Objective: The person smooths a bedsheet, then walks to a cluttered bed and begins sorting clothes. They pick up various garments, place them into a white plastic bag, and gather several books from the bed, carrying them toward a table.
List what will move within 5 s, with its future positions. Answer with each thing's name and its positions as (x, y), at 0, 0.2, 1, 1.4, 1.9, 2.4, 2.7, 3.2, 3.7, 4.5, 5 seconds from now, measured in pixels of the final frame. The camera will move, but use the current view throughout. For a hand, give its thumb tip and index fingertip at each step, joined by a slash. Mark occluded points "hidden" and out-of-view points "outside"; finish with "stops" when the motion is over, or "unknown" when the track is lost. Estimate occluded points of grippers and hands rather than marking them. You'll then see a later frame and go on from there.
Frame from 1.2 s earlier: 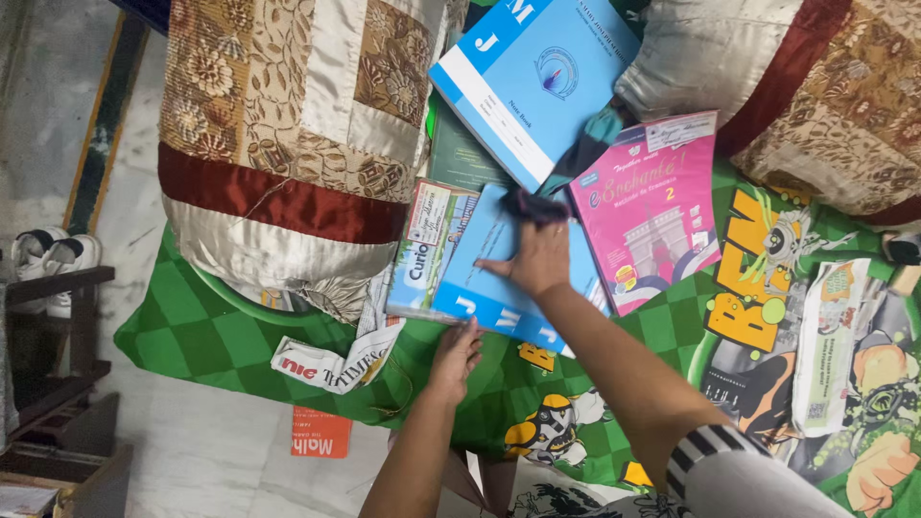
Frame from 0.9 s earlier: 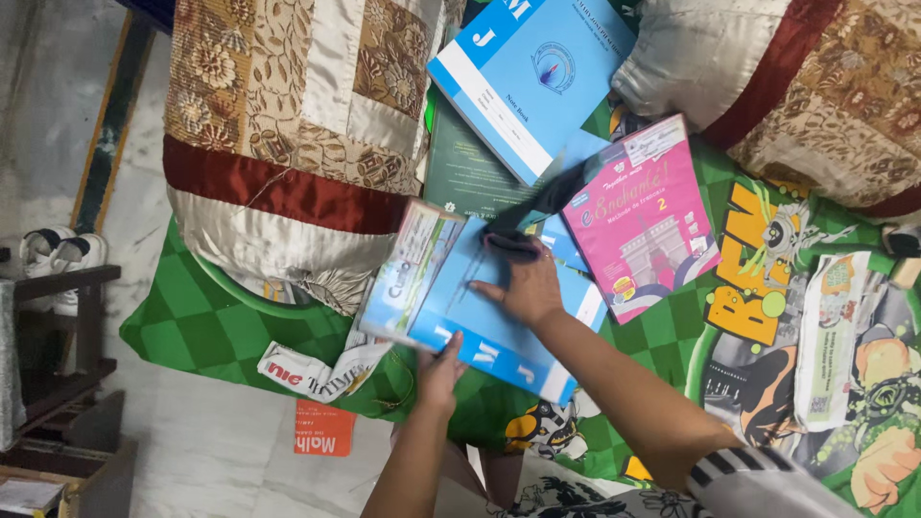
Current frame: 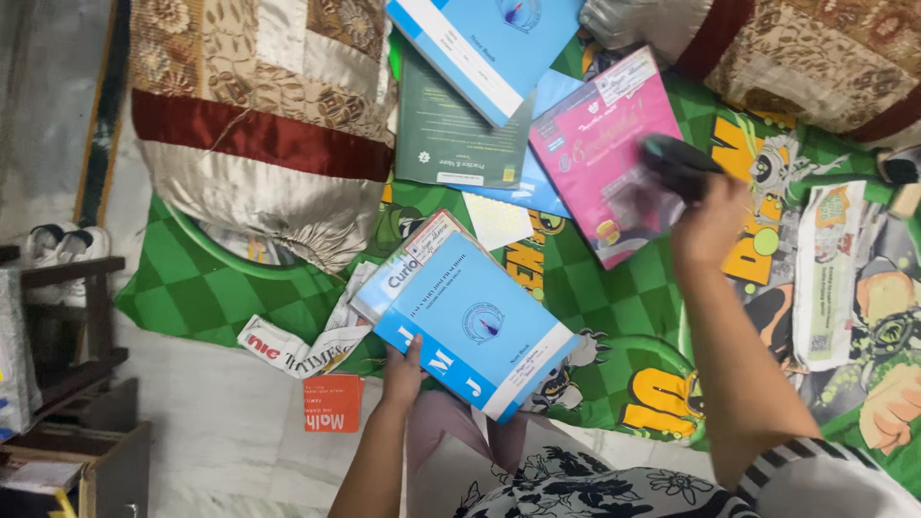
blue notebook with Curio book: (472, 319) (464, 313) (445, 300) (412, 259) (412, 258) (409, 255) (399, 257) (408, 246) (442, 271) outside outside
dark cloth with teal patch: (676, 167) (736, 198) (736, 198) (736, 198) (736, 198) (736, 198) (736, 198) (736, 198) (736, 198) (736, 198) hidden
pink Enchanté textbook: (612, 158) (612, 158) (565, 247) (462, 314) (458, 314) (459, 312) (427, 322) (476, 278) (527, 363) outside outside
dark green book: (458, 132) (458, 132) (458, 132) (458, 132) (458, 132) (457, 126) (482, 293) (444, 313) (462, 386) outside outside
left hand: (419, 337)/(403, 330) (408, 322)/(406, 331) (380, 297)/(412, 323) (368, 310)/(417, 322) (415, 311)/(419, 320) (417, 309)/(416, 325) (390, 317)/(427, 327) (431, 342)/(421, 327) (429, 442)/(438, 403) outside outside
right hand: (679, 203)/(704, 176) (634, 231)/(681, 196) (550, 312)/(549, 265) (461, 405)/(443, 361) (481, 190)/(514, 182) (486, 145)/(477, 152) (523, 316)/(527, 310) (494, 323)/(531, 292) (557, 348)/(513, 350) outside outside

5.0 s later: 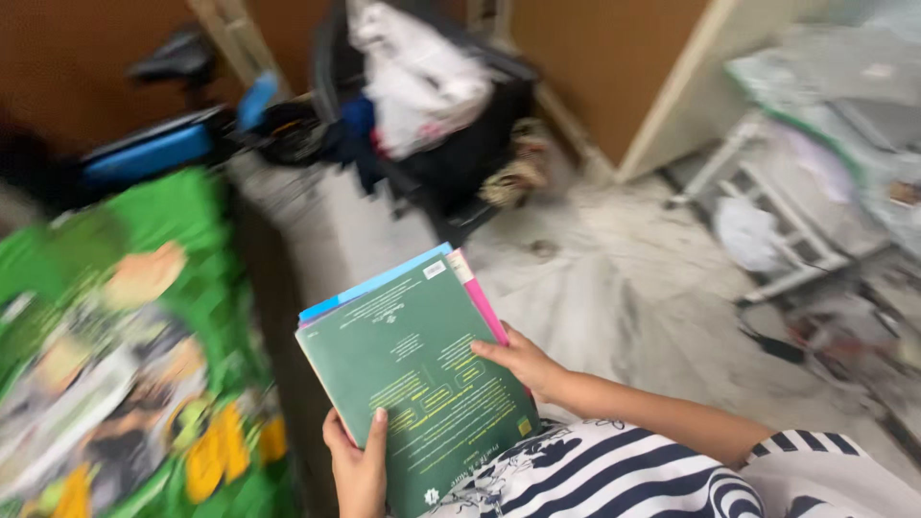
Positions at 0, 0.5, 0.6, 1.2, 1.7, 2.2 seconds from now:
blue notebook with Curio book: (377, 283) (636, 89) (639, 82) outside hidden hidden
pink Enchanté textbook: (478, 299) (709, 120) (712, 113) (772, 34) outside (888, 91)
dark green book: (417, 377) (644, 177) (644, 164) (705, 70) outside (880, 90)
left hand: (383, 413)/(348, 403) (621, 168)/(585, 173) (616, 162)/(583, 164) (683, 42)/(660, 48) outside (750, 75)/(740, 82)
right hand: (479, 344)/(469, 328) (716, 130)/(694, 135) (720, 112)/(699, 117) (760, 37)/(746, 49) outside (873, 102)/(898, 107)

